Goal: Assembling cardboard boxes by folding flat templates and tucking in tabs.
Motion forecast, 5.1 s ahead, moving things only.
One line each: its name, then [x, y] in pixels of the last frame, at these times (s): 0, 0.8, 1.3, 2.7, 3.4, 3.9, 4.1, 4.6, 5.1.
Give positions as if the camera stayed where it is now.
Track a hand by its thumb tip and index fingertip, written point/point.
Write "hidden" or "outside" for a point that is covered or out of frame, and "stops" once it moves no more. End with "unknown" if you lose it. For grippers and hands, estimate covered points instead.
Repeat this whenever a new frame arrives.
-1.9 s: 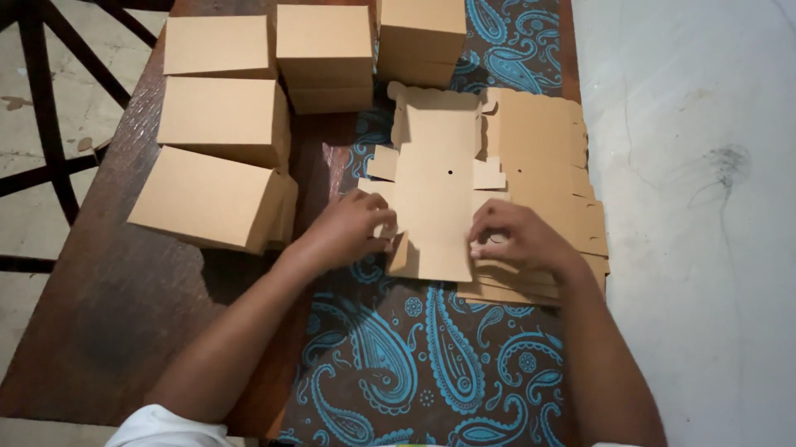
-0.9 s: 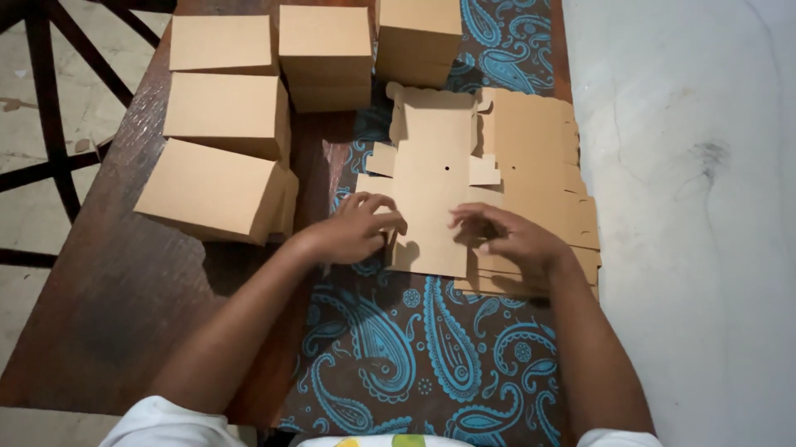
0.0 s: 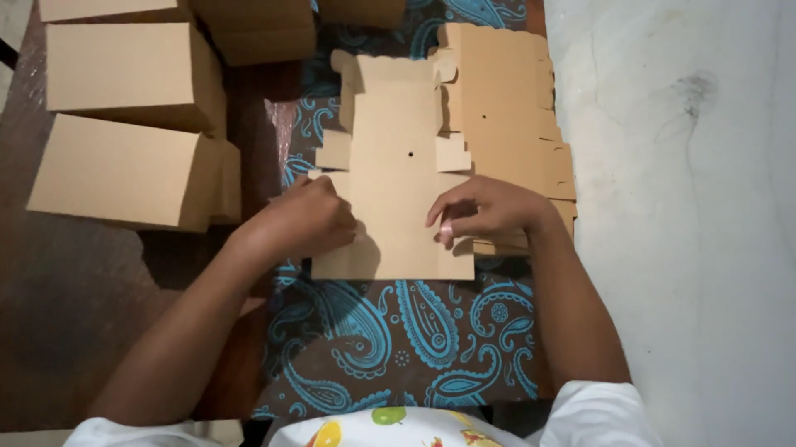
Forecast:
brown cardboard box template: [393, 169] [385, 191] stops
left hand: [349, 237]/[340, 237] [441, 89]/[419, 100] [422, 120]/[415, 108] [404, 114]/[409, 89] [415, 126]/[439, 120] [411, 119]/[418, 83] [419, 123]/[421, 73] [418, 137]/[421, 80] [429, 130]/[439, 83]
right hand: [443, 234]/[428, 226] [445, 123]/[453, 110] [431, 84]/[419, 78] [438, 95]/[436, 84] [423, 97]/[429, 79] [425, 98]/[423, 75] [432, 102]/[421, 70] [438, 109]/[436, 73] [438, 103]/[435, 77]

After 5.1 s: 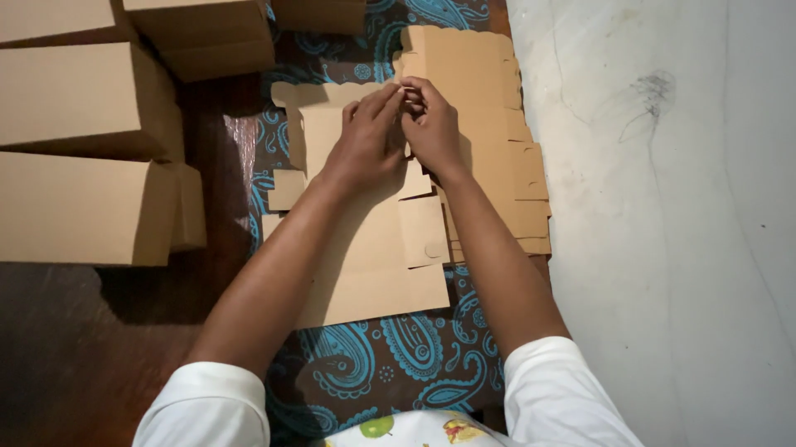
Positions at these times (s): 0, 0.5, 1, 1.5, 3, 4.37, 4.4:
left hand: [396, 137]/[402, 90] [388, 147]/[395, 73] [388, 140]/[389, 70] [375, 126]/[389, 93] [382, 117]/[394, 104] [375, 120]/[388, 114] [374, 120]/[388, 115]
right hand: [404, 108]/[399, 82] [405, 118]/[399, 81] [402, 116]/[398, 82] [403, 108]/[399, 82] [396, 108]/[397, 99] stops

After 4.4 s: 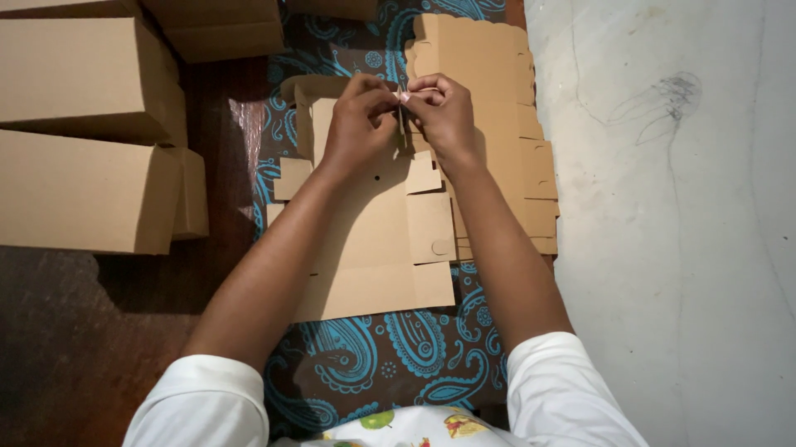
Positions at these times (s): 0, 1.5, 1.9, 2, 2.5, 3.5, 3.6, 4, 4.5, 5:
left hand: [385, 112]/[399, 107] [281, 94]/[279, 92] [284, 73]/[284, 87] [290, 66]/[291, 73] [296, 74]/[303, 79] [294, 86]/[294, 80] [300, 86]/[298, 82] [292, 84]/[290, 83] [299, 84]/[289, 80] [299, 86]/[288, 79]
right hand: [401, 96]/[407, 91] [396, 95]/[392, 72] [314, 190]/[304, 151] [318, 190]/[322, 170] [325, 154]/[313, 126] [327, 146]/[311, 103] [328, 148]/[310, 104] [322, 149]/[309, 99] [321, 151]/[308, 104] [322, 155]/[307, 113]

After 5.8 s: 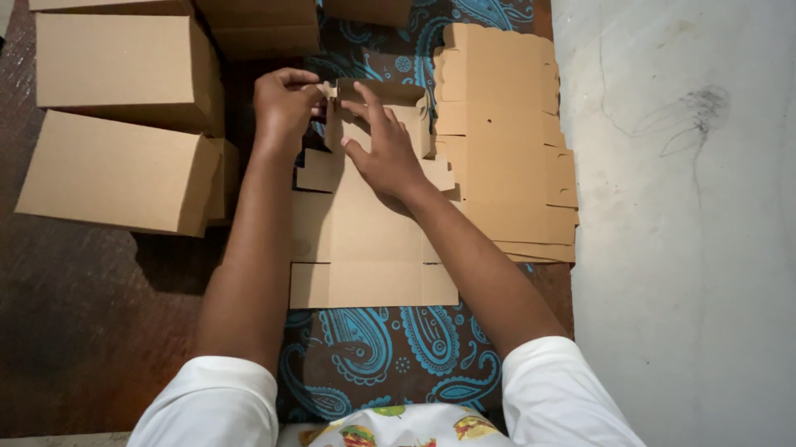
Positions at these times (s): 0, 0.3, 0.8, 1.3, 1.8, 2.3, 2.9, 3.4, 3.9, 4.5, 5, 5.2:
left hand: [318, 87]/[318, 84] [316, 89]/[310, 78] [329, 84]/[325, 76] [334, 86]/[330, 82] [340, 85]/[341, 86] [336, 91]/[337, 87] [419, 263]/[407, 204] [421, 218]/[429, 175] [416, 213]/[427, 173] [419, 237]/[433, 212] [413, 244]/[441, 199] [411, 240]/[441, 198]
right hand: [344, 140]/[355, 85] [346, 141]/[336, 98] [350, 142]/[343, 97] [349, 140]/[338, 99] [347, 142]/[348, 85] [349, 143]/[347, 84] [446, 165]/[438, 153] [435, 203]/[437, 200] [428, 213]/[433, 208] [439, 216]/[436, 214] [450, 211]/[439, 204] [448, 213]/[438, 204]

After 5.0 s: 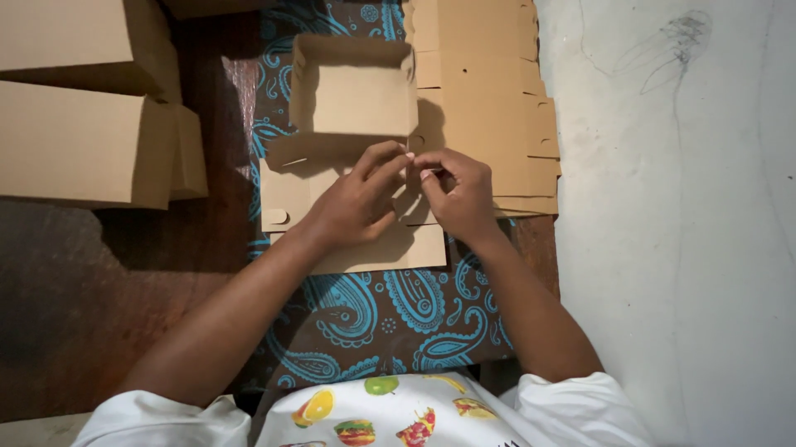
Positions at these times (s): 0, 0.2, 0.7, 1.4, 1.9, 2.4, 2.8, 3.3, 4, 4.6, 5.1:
left hand: [390, 208]/[414, 158] [388, 203]/[414, 157] [393, 203]/[412, 173] [403, 211]/[419, 181] [403, 215]/[424, 180] [400, 211]/[412, 182] [401, 207]/[413, 182] [403, 210]/[415, 183] [397, 201]/[409, 182] [313, 171]/[310, 153] [334, 199]/[324, 157]
right hand: [425, 170]/[413, 164] [423, 172]/[413, 164] [448, 163]/[446, 148] [426, 165]/[434, 144] [419, 170]/[425, 151] [433, 167]/[438, 147] [431, 168]/[436, 150] [423, 167]/[428, 149] [413, 171]/[421, 154] [419, 160]/[418, 143] [318, 217]/[321, 161]

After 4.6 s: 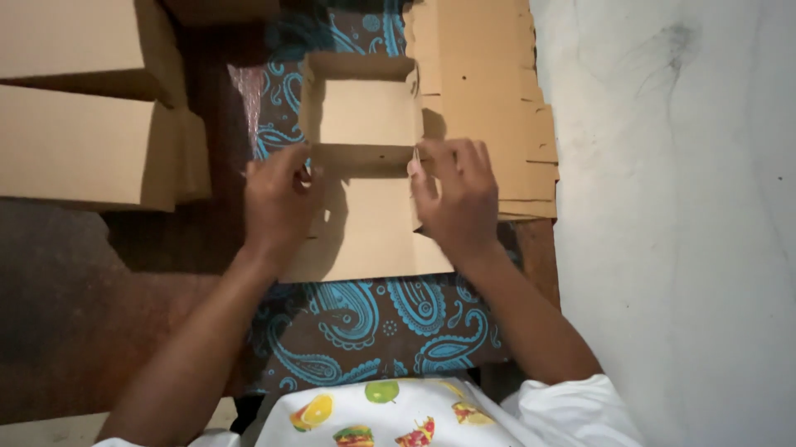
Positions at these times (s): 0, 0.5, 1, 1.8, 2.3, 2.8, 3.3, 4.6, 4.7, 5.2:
left hand: [316, 173]/[313, 155] [336, 200]/[328, 159] [281, 176]/[275, 158] [305, 166]/[291, 148] [313, 170]/[295, 153] [312, 169]/[295, 154] [301, 164]/[301, 154] [315, 167]/[310, 162] [315, 165]/[310, 163] [330, 175]/[313, 163]
right hand: [420, 162]/[420, 145] [321, 218]/[325, 163] [326, 215]/[325, 182] [321, 223]/[314, 187] [323, 217]/[315, 195] [334, 203]/[327, 176] [332, 195]/[320, 168] [323, 204]/[323, 170] [323, 200]/[318, 167] [329, 211]/[331, 206]

